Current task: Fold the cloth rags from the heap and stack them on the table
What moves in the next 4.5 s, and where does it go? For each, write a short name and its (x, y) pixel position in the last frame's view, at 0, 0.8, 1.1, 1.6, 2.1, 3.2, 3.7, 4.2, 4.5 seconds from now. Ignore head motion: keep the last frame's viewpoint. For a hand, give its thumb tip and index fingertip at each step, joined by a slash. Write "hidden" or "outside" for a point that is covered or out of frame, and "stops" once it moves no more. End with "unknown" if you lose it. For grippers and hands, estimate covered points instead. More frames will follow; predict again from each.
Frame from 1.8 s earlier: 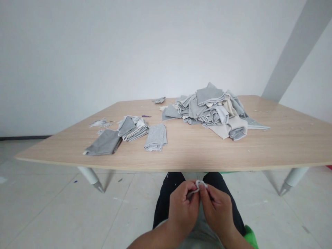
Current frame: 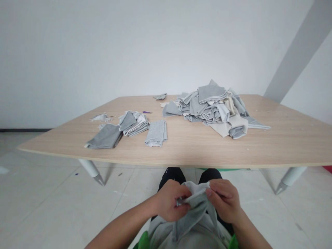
light grey cloth rag: (196, 207) (198, 179) (196, 186) (192, 180) (189, 167) (187, 151) (187, 150) (185, 145) (186, 146)
left hand: (187, 207)/(187, 205) (169, 167)/(176, 153) (169, 165)/(172, 164) (167, 166)/(168, 168) (171, 148)/(167, 147) (170, 161)/(167, 163) (169, 156)/(169, 156) (171, 136)/(170, 131) (174, 136)/(171, 133)
right hand: (207, 190)/(212, 204) (224, 177)/(218, 178) (218, 173)/(217, 180) (219, 172)/(216, 179) (216, 146)/(216, 153) (207, 164)/(204, 165) (206, 157)/(205, 160) (201, 139)/(204, 140) (197, 142)/(202, 144)

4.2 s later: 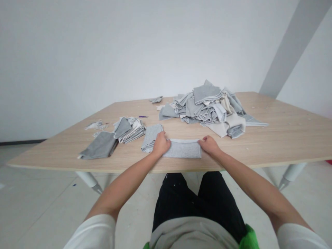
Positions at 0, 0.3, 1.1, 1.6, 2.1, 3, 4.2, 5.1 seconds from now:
light grey cloth rag: (183, 149) (184, 149) (186, 152) (185, 162) (185, 170) (177, 178) (158, 160) (150, 140)
left hand: (169, 140)/(167, 134) (171, 140)/(168, 137) (172, 151)/(168, 148) (177, 161)/(183, 161) (187, 173)/(187, 168) (174, 187)/(180, 178) (154, 174)/(156, 168) (141, 144)/(131, 141)
right hand: (200, 141)/(202, 142) (195, 144)/(201, 146) (196, 148)/(197, 150) (189, 164)/(189, 159) (192, 181)/(188, 179) (182, 203)/(175, 194) (168, 144)/(163, 137) (168, 134)/(167, 133)

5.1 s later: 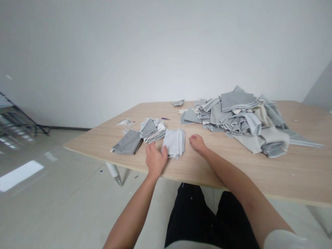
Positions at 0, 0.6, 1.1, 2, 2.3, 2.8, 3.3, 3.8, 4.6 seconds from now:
grey rag with white hem: (190, 117) (190, 117) (192, 113) (191, 110) (206, 81) (222, 135) (228, 146) (227, 117) (216, 137)
left hand: (165, 148)/(156, 143) (192, 143)/(192, 141) (189, 115)/(184, 112) (192, 101)/(190, 103) (197, 61)/(194, 61) (215, 104)/(211, 101) (216, 118)/(216, 120) (207, 123)/(207, 126) (205, 119)/(202, 116)
right hand: (190, 140)/(190, 139) (200, 155)/(197, 149) (203, 147)/(201, 145) (203, 146)/(201, 144) (204, 143)/(202, 142) (243, 136)/(221, 134) (238, 130)/(228, 130) (250, 120)/(244, 120) (228, 128)/(227, 115)

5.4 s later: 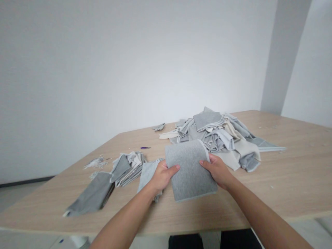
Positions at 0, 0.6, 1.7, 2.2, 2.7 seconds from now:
grey rag with white hem: (190, 170) (192, 178) hidden hidden (84, 194)
left hand: (181, 167)/(183, 163) (180, 174)/(181, 163) unknown
right hand: (200, 163)/(196, 158) (206, 164)/(198, 159) (193, 183)/(191, 177) (194, 201)/(193, 188) (194, 200)/(193, 185)

